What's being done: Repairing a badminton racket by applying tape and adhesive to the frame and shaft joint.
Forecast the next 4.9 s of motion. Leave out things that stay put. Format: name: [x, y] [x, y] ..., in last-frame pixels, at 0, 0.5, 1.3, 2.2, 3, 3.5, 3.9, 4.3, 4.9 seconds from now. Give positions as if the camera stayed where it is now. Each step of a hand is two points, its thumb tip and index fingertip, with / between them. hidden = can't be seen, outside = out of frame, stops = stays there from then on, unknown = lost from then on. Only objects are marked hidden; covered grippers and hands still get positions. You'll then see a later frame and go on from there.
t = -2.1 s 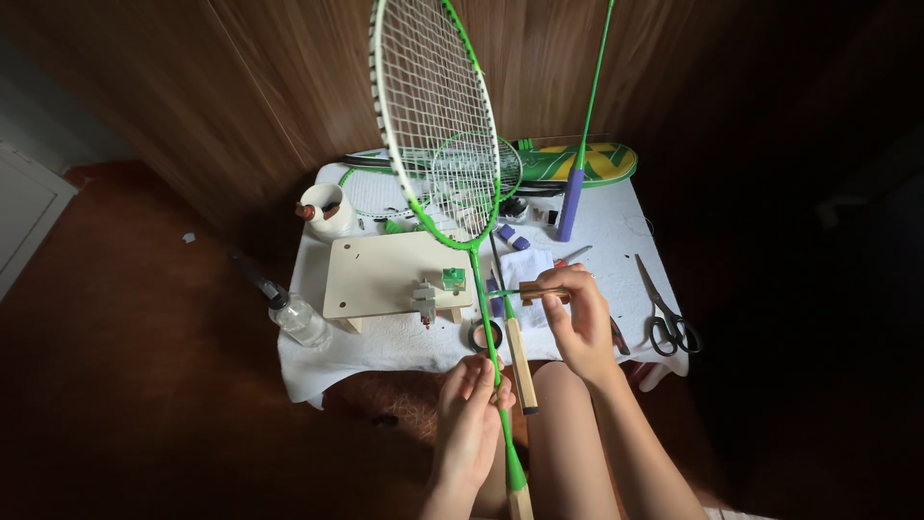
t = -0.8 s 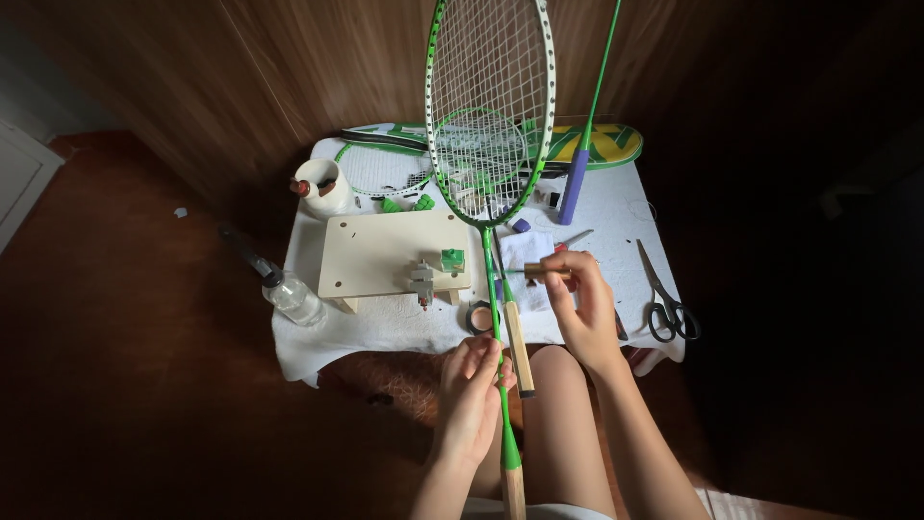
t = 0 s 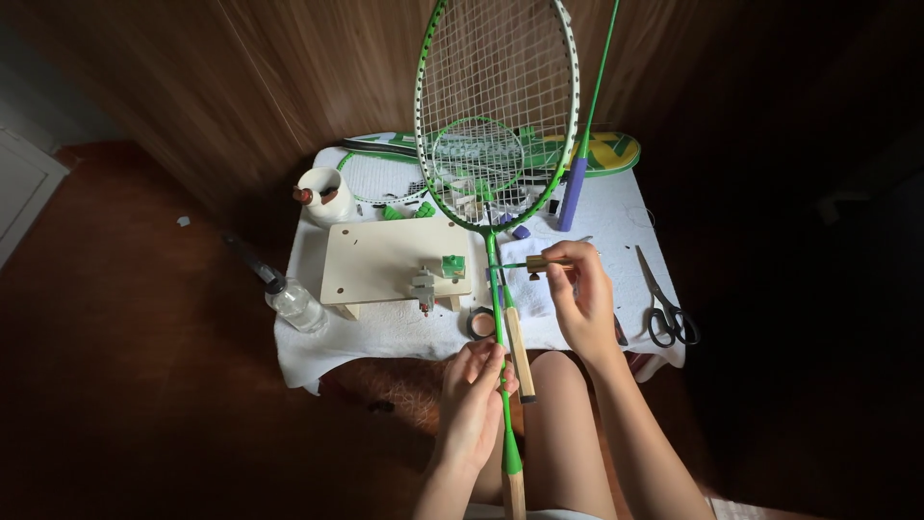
small applicator brush with gold cap: [537, 263] [539, 259] [547, 258] [537, 256] [518, 256] [516, 257] [526, 261] [530, 269] [534, 275]
right hand: [551, 267]/[550, 254] [554, 264]/[555, 253] [563, 254]/[558, 250] [554, 253]/[546, 246] [529, 265]/[534, 256] [527, 271]/[527, 264] [545, 265]/[539, 253] [544, 281]/[551, 271] [548, 277]/[554, 271]

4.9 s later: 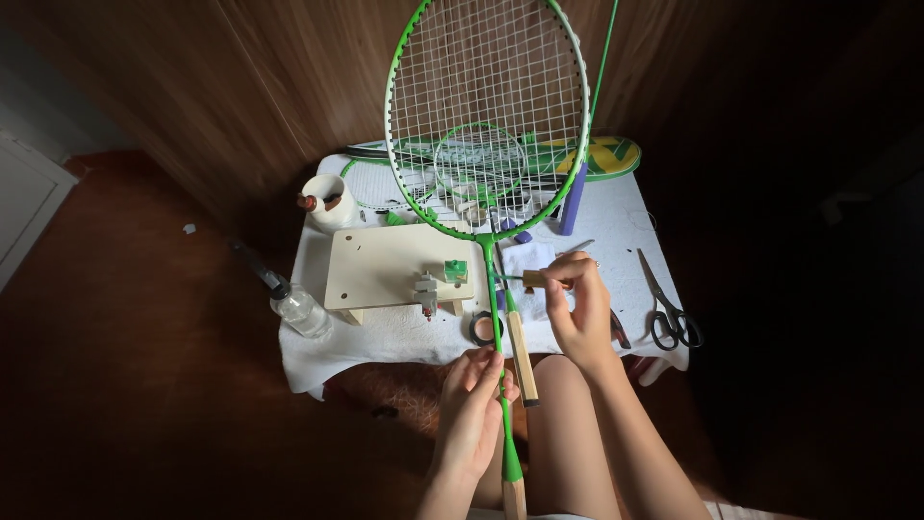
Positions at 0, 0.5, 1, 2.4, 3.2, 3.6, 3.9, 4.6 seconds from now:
left hand: [497, 357]/[498, 354] [497, 357]/[499, 354] [496, 356]/[498, 354] [485, 353]/[506, 346] [489, 356]/[509, 350] [490, 357]/[510, 350] [488, 356]/[509, 349] [494, 361]/[517, 356]

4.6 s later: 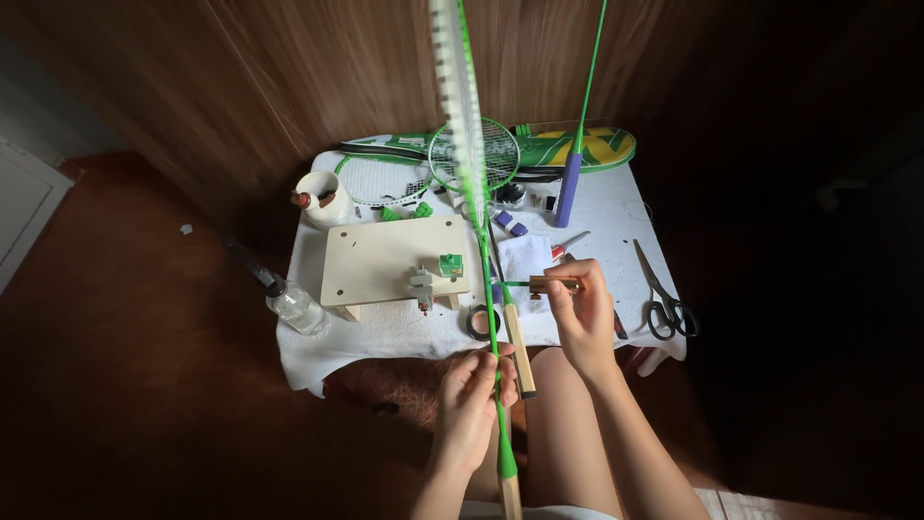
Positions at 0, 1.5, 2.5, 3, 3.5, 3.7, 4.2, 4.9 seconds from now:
green and white badminton racket: [484, 248] [483, 254] [482, 255] [431, 220] [431, 183] [416, 180] [360, 201] [391, 219]
small applicator brush with gold cap: [540, 285] [530, 281] [529, 278] [553, 369] [554, 438] [544, 438] [565, 398] [462, 248]
left hand: [490, 358]/[514, 352] [497, 364]/[509, 352] [502, 365]/[506, 355] [472, 308]/[473, 309] [470, 302]/[475, 293] [491, 364]/[512, 360] [419, 379]/[415, 384] [441, 400]/[439, 401]
right hand: [552, 283]/[554, 276] [538, 293]/[544, 280] [539, 287]/[543, 273] [563, 368]/[540, 370] [574, 416]/[523, 432] [562, 415]/[508, 428] [583, 392]/[562, 386] [481, 249]/[454, 220]

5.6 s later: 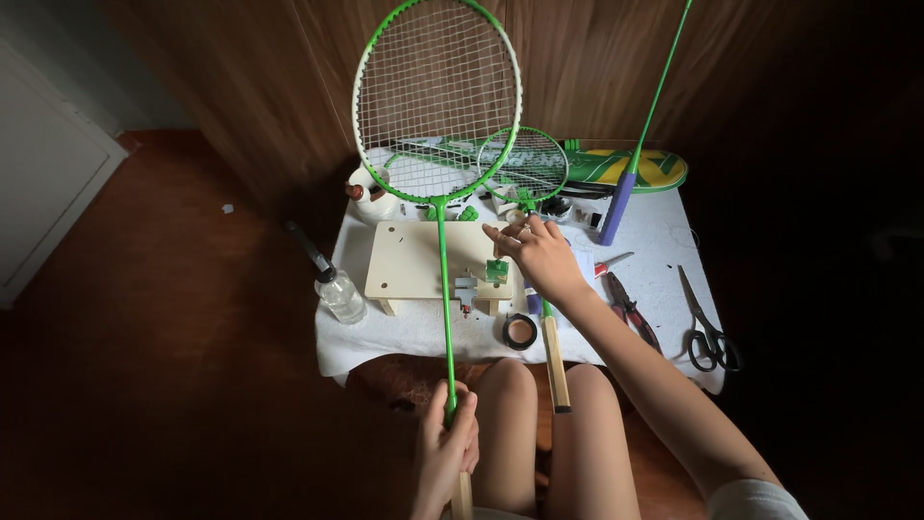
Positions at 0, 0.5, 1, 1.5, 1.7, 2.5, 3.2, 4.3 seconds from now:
green and white badminton racket: [440, 217] [463, 212] [493, 208] [503, 213] [504, 213] [508, 215] [515, 215] [520, 216]
small applicator brush with gold cap: [500, 246] [508, 241] [534, 266] [538, 271] [542, 267] [546, 272] [549, 261] [563, 256]
left hand: [473, 398]/[472, 402] [469, 398]/[479, 413] [494, 394]/[501, 408] [502, 399]/[508, 413] [502, 399]/[508, 413] [503, 401]/[510, 416] [506, 406]/[507, 420] [508, 408]/[511, 419]
right hand: [513, 253]/[485, 224] [513, 248]/[502, 218] [544, 284]/[557, 267] [544, 291]/[557, 274] [547, 290]/[561, 274] [554, 288]/[564, 276] [562, 272]/[570, 258] [570, 266]/[577, 254]

